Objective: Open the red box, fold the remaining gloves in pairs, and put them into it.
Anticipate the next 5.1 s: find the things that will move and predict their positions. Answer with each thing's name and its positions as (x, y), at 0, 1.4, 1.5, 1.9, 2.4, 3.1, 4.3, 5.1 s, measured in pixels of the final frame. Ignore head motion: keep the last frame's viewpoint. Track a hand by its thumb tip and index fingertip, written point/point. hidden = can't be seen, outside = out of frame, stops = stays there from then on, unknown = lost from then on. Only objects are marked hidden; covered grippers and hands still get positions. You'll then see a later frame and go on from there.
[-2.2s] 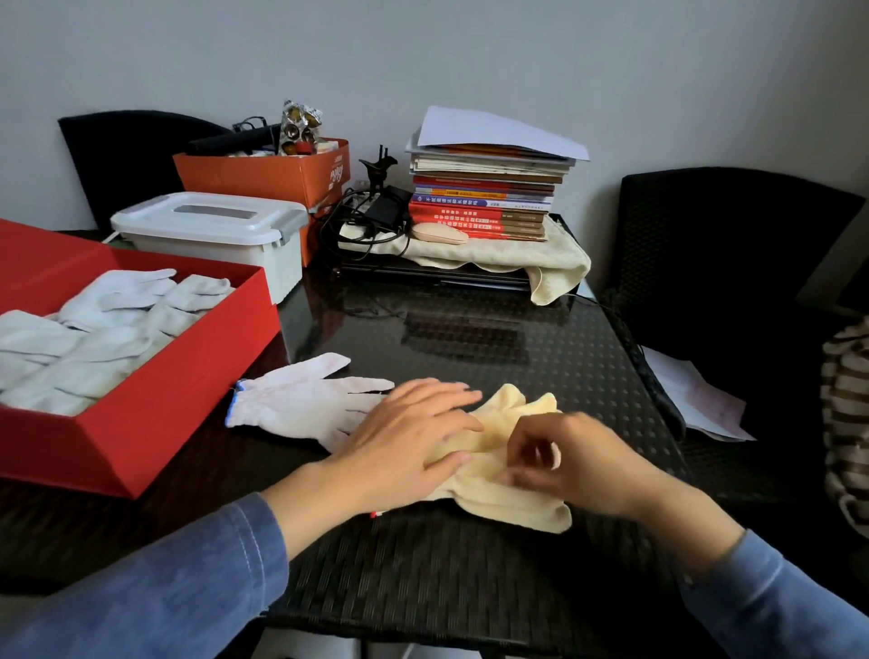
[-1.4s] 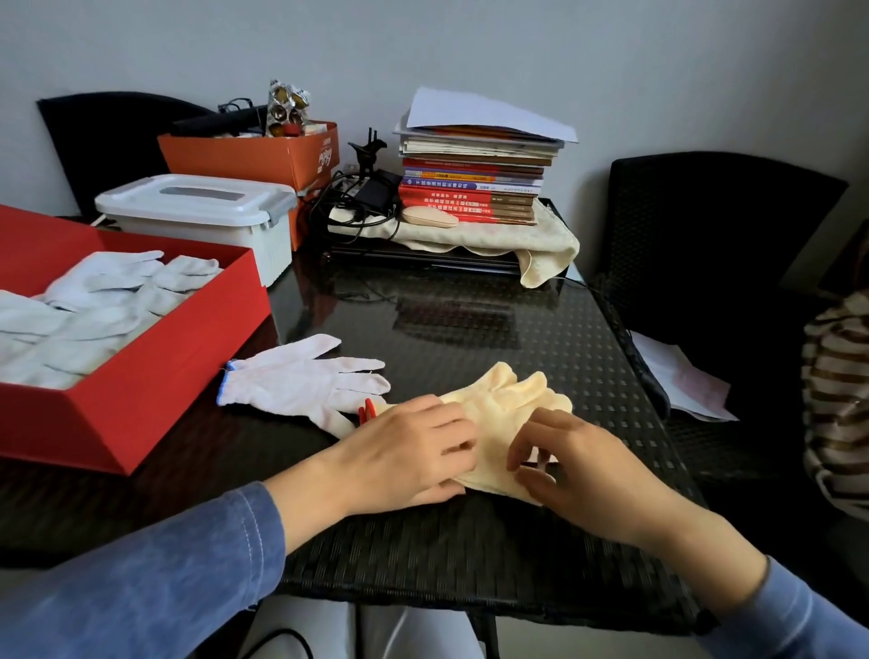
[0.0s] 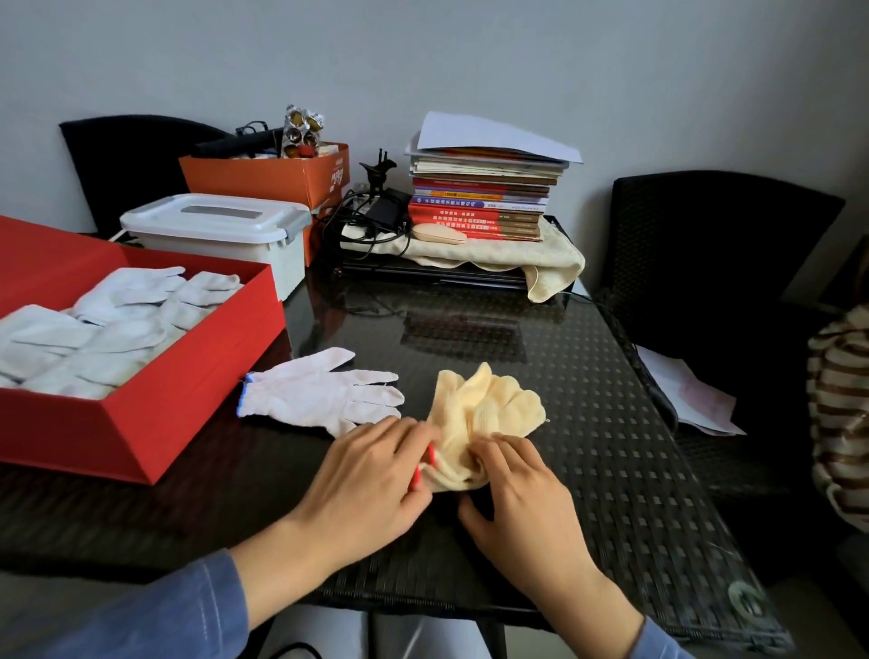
yellow gloves with red cuffs: (475, 424) (457, 431) (455, 428) (454, 426) (443, 420) (139, 304) (73, 350) (56, 326)
left hand: (417, 480)/(437, 451) (462, 490)/(460, 446) (452, 489)/(460, 442) (445, 406)/(429, 366) (427, 434)/(437, 412) (98, 293)/(75, 289) (28, 356)/(86, 312) (38, 297)/(78, 271)
right hand: (461, 500)/(470, 468) (490, 482)/(474, 446) (493, 467)/(481, 444) (476, 390)/(485, 381) (450, 415)/(445, 398) (134, 268)/(140, 240) (61, 324)/(77, 303) (287, 306)/(259, 310)

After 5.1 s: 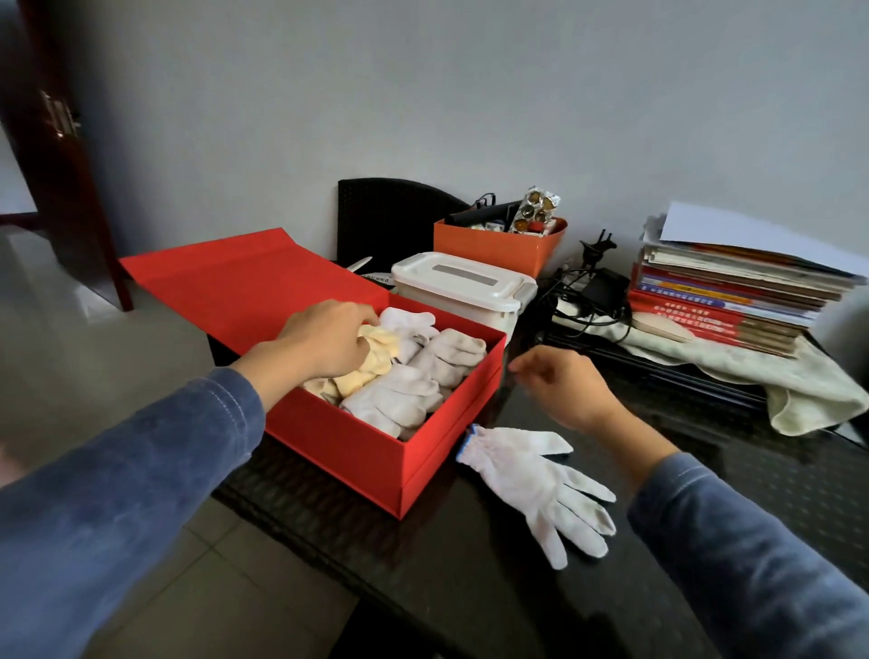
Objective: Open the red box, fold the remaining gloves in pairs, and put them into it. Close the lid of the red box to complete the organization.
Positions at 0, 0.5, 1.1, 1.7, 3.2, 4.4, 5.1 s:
white glove with blue cuff: (532, 482) (552, 482) (599, 565) (617, 562) (611, 538) (394, 396) (369, 398)
red box's hinged lid: (242, 285) (242, 285) (242, 285) (242, 285) (242, 285) (242, 285) (261, 274)
left hand: (364, 338)/(385, 320) (522, 483)/(543, 487) (536, 541)/(585, 519) (624, 530)/(604, 481) (594, 572)/(603, 546) (370, 372)/(357, 372) (250, 346)/(234, 315)
right hand: (534, 386)/(510, 385) (578, 527)/(544, 509) (619, 538)/(598, 500) (615, 572)/(640, 479) (627, 549)/(636, 481) (396, 347)/(405, 316) (353, 385)/(390, 336)

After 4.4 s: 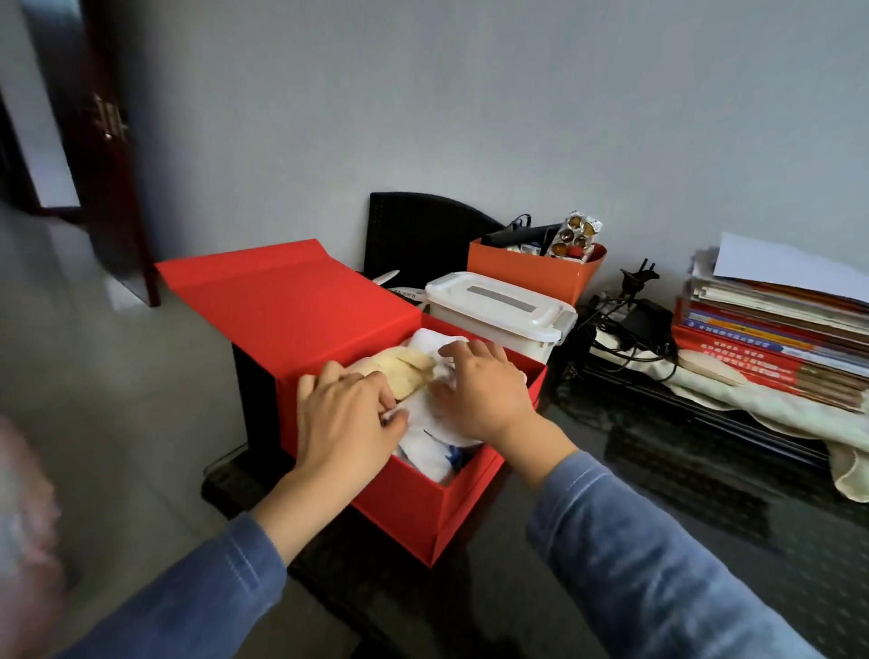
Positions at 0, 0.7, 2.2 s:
white glove with blue cuff: (428, 428) (401, 429) hidden
red box's hinged lid: (285, 302) (294, 287) (424, 390)
left hand: (405, 402)/(391, 400) (280, 362)/(266, 329) (327, 369)/(351, 391)
right hand: (433, 376)/(443, 342) (386, 415)/(426, 363) (492, 408)/(523, 397)

